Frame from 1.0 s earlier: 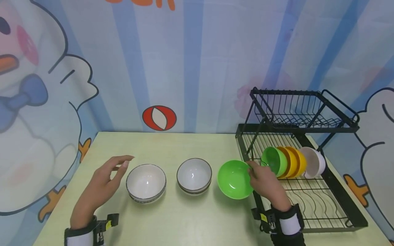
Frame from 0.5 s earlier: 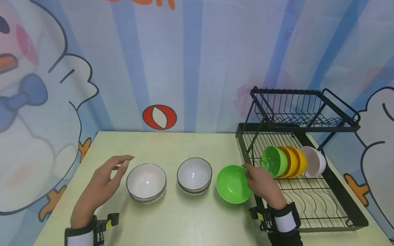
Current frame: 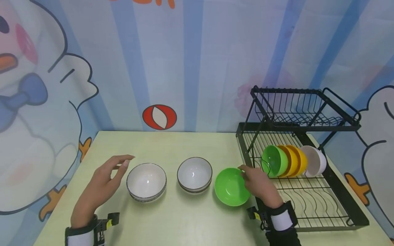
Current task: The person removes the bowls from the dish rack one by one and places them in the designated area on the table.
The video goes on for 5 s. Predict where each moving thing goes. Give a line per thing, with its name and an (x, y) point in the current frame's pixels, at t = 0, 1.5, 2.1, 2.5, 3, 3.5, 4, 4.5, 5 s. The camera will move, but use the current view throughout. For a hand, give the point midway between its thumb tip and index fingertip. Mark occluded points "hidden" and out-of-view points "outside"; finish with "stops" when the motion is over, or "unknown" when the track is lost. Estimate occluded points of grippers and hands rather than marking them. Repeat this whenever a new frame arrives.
right hand: (236, 169) (233, 169) (237, 161) (246, 155) (253, 153) (262, 151) (268, 150) (272, 150) (272, 151)

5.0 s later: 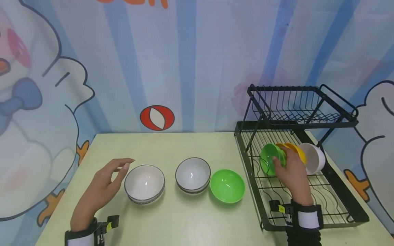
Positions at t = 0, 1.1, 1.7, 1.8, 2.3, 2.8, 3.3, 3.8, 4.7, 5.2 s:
right hand: (271, 149) (268, 152) (269, 152) (269, 152) (268, 153) (267, 154) (268, 152) (271, 151) (274, 146) (278, 147)

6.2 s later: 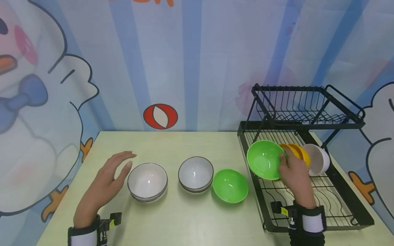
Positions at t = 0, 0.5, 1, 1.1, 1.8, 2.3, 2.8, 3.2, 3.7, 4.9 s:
green plastic bowl: (266, 160) (260, 161) (253, 165) (252, 166) (245, 172) (239, 177) (237, 181) (235, 182) stops
right hand: (274, 148) (266, 150) (259, 154) (258, 154) (251, 155) (245, 158) (243, 163) (241, 165) (243, 170) (242, 173)

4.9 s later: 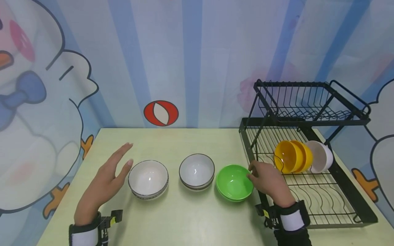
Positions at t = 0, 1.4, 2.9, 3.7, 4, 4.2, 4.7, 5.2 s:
right hand: (244, 170) (261, 153) (280, 148) (282, 148) (282, 149) (283, 149) (280, 149) (279, 150)

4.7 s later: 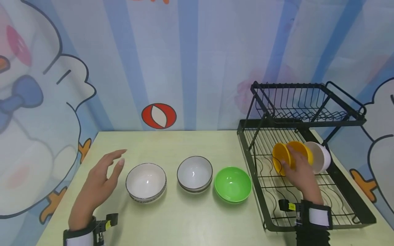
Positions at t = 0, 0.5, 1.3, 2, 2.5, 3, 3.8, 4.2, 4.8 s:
yellow plastic bowl: (283, 157) (282, 157) (284, 156) (286, 154) (290, 153) (281, 157) (280, 158) (273, 160) (256, 165)
left hand: (131, 154) (118, 154) (124, 164) (119, 167) stops
right hand: (277, 150) (277, 151) (278, 153) (279, 151) (283, 149) (289, 149) (288, 150) (279, 148) (260, 153)

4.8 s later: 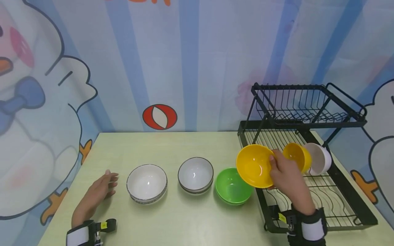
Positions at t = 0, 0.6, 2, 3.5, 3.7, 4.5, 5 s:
yellow plastic bowl: (257, 166) (238, 173) (181, 215) (164, 229) stops
right hand: (261, 154) (243, 159) (191, 192) (177, 210) (177, 212) (180, 204) (185, 195)

